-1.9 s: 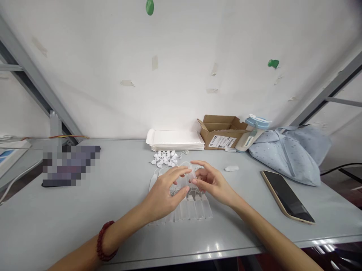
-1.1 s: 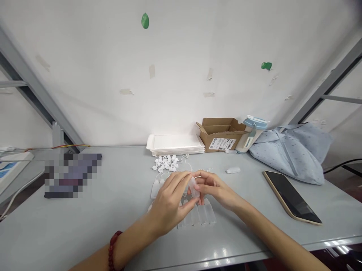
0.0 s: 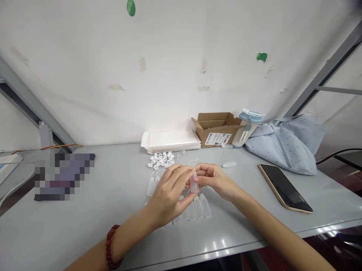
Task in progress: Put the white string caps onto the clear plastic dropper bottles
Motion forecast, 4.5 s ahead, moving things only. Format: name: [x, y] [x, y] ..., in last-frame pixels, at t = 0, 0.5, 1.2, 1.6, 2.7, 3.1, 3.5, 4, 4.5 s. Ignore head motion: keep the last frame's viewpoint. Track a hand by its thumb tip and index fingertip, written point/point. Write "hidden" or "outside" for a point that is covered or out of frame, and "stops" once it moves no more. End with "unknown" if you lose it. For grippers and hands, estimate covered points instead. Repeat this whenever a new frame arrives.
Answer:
clear plastic dropper bottle: [194, 184] [219, 207] [214, 209] [211, 204] stops
clear plastic dropper bottle: [229, 164] [229, 164] [229, 164] [222, 163] [204, 159] [195, 171] [195, 173] [193, 175] [193, 176]
thin clear dropper tip: hidden hidden hidden hidden hidden [178, 169] [183, 171] [185, 174] [187, 174]
left hand: [194, 190]/[197, 173] [222, 218]/[220, 202] [215, 214]/[211, 205] [206, 187]/[201, 179] [179, 156]/[181, 161] [173, 168]/[176, 173] [180, 173]/[184, 175] [185, 177]/[189, 174] [189, 172]/[189, 178]
right hand: [193, 179]/[189, 177] [220, 197]/[220, 203] [218, 204]/[218, 207] [218, 172]/[220, 174] [205, 163]/[202, 159] [195, 175]/[192, 170] [195, 177]/[192, 171] [195, 179]/[191, 175] [193, 182]/[187, 174]

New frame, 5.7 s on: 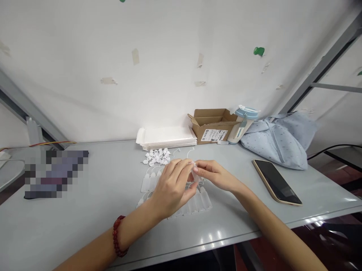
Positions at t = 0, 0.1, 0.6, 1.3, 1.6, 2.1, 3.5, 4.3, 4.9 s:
clear plastic dropper bottle: [195, 174] [198, 177] [219, 204] [216, 202] [216, 201] [214, 199] [208, 202] stops
clear plastic dropper bottle: [223, 142] [223, 142] [223, 142] [223, 142] [223, 142] [223, 142] [224, 145] [211, 152] [179, 168]
thin clear dropper tip: [192, 163] [195, 165] hidden hidden hidden hidden [208, 187] [208, 187] hidden
thin clear dropper tip: hidden hidden hidden hidden hidden hidden [183, 148] [170, 168] [172, 169]
left hand: [192, 179]/[199, 166] [194, 180]/[201, 168] [217, 213]/[218, 199] [215, 208]/[212, 198] [215, 209]/[211, 198] [215, 212]/[210, 197] [179, 149]/[181, 153] [168, 169]/[171, 172] [174, 166]/[174, 170]
right hand: [194, 169]/[192, 178] [197, 171]/[199, 182] [218, 198]/[220, 202] [218, 197]/[218, 199] [217, 197]/[217, 199] [219, 205]/[221, 203] [225, 149]/[221, 143] [211, 152]/[210, 152] [185, 169]/[184, 168]

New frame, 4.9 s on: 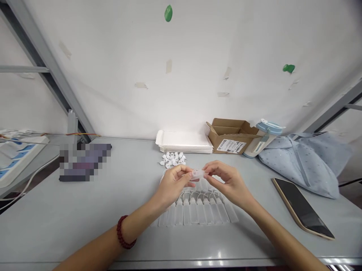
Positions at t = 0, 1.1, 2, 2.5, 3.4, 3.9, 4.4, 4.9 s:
thin clear dropper tip: [192, 174] [191, 173] [191, 175] [193, 175] [201, 167] [192, 172] hidden hidden
white string cap: hidden hidden hidden hidden [163, 161] [188, 173] [189, 177] [190, 179]
left hand: [195, 171]/[194, 175] [191, 173]/[192, 175] [195, 175]/[195, 175] [196, 175]/[195, 177] [165, 163]/[165, 163] [190, 174]/[191, 175] [191, 177]/[189, 183] [189, 184]/[190, 183]
right hand: [206, 175]/[205, 175] [197, 179]/[190, 167] [196, 183]/[191, 172] [196, 183]/[194, 172] [202, 170]/[200, 169] [196, 179]/[191, 173] [196, 180]/[193, 176] [197, 176]/[195, 182]

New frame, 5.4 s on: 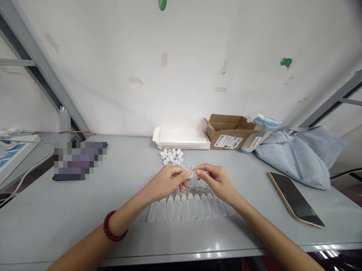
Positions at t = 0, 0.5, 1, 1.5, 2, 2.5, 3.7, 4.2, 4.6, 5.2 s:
clear plastic dropper bottle: [196, 174] [197, 174] [197, 174] [199, 170] [199, 171] [198, 170] [199, 169] [198, 171] [198, 166] [206, 153]
white string cap: [189, 174] [190, 174] [191, 175] [191, 172] [191, 172] [190, 173] [190, 172] [190, 173] [191, 167] [201, 152]
left hand: [192, 172]/[188, 186] [194, 178]/[192, 176] [195, 177]/[193, 180] [193, 168]/[192, 185] [195, 172]/[192, 182] [194, 171]/[191, 185] [191, 168]/[193, 182] [191, 175]/[186, 188] [183, 169]/[182, 169] [166, 160]/[169, 160]
right hand: [197, 171]/[193, 174] [196, 169]/[192, 174] [197, 169]/[194, 176] [200, 168]/[196, 169] [201, 167]/[198, 170] [201, 167]/[198, 171] [200, 169]/[197, 169] [200, 166]/[199, 173] [202, 162]/[200, 165] [212, 155]/[207, 151]

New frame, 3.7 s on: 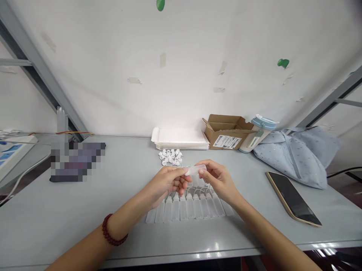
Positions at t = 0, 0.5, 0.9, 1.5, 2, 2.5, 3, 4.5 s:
clear plastic dropper bottle: [197, 169] [197, 171] [196, 167] [205, 153] stops
clear plastic dropper bottle: hidden hidden hidden [217, 177] [217, 177] [217, 177] [217, 176] [197, 173]
white string cap: [188, 172] [189, 173] [190, 167] [200, 152] stops
white string cap: hidden hidden hidden hidden hidden [163, 158] [167, 158] [187, 171]
left hand: [189, 168]/[192, 182] [189, 176]/[184, 189] [181, 169]/[181, 170] [164, 161]/[167, 160] [165, 162]/[166, 163] [165, 161]/[163, 164] [170, 160]/[167, 162] [189, 173]/[189, 172]
right hand: [199, 170]/[195, 169] [199, 167]/[198, 173] [201, 162]/[198, 165] [210, 155]/[206, 151] [212, 156]/[205, 156] [215, 160]/[214, 165] [217, 175]/[224, 177] [198, 173]/[198, 172]

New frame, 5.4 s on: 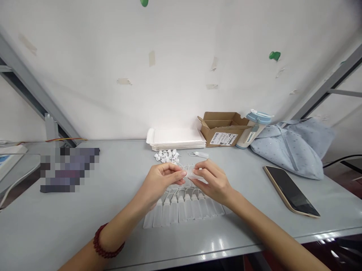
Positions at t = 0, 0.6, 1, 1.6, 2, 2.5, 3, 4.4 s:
clear plastic dropper bottle: [194, 174] [196, 173] [196, 174] [196, 176] [199, 182] [194, 176] [195, 173] [202, 154]
white string cap: [185, 173] [186, 172] [186, 173] [187, 176] [190, 182] [185, 175] [187, 175] [196, 154]
left hand: [187, 171]/[184, 175] [187, 171]/[187, 180] [187, 174]/[190, 175] [188, 176]/[187, 183] [191, 185]/[194, 183] [188, 179]/[188, 185] [190, 177]/[191, 186] [173, 166]/[174, 159]
right hand: [194, 176]/[194, 177] [194, 176]/[196, 174] [193, 176]/[195, 175] [193, 178]/[195, 178] [197, 173]/[197, 177] [196, 177]/[191, 175] [198, 173]/[192, 175] [204, 155]/[201, 152]

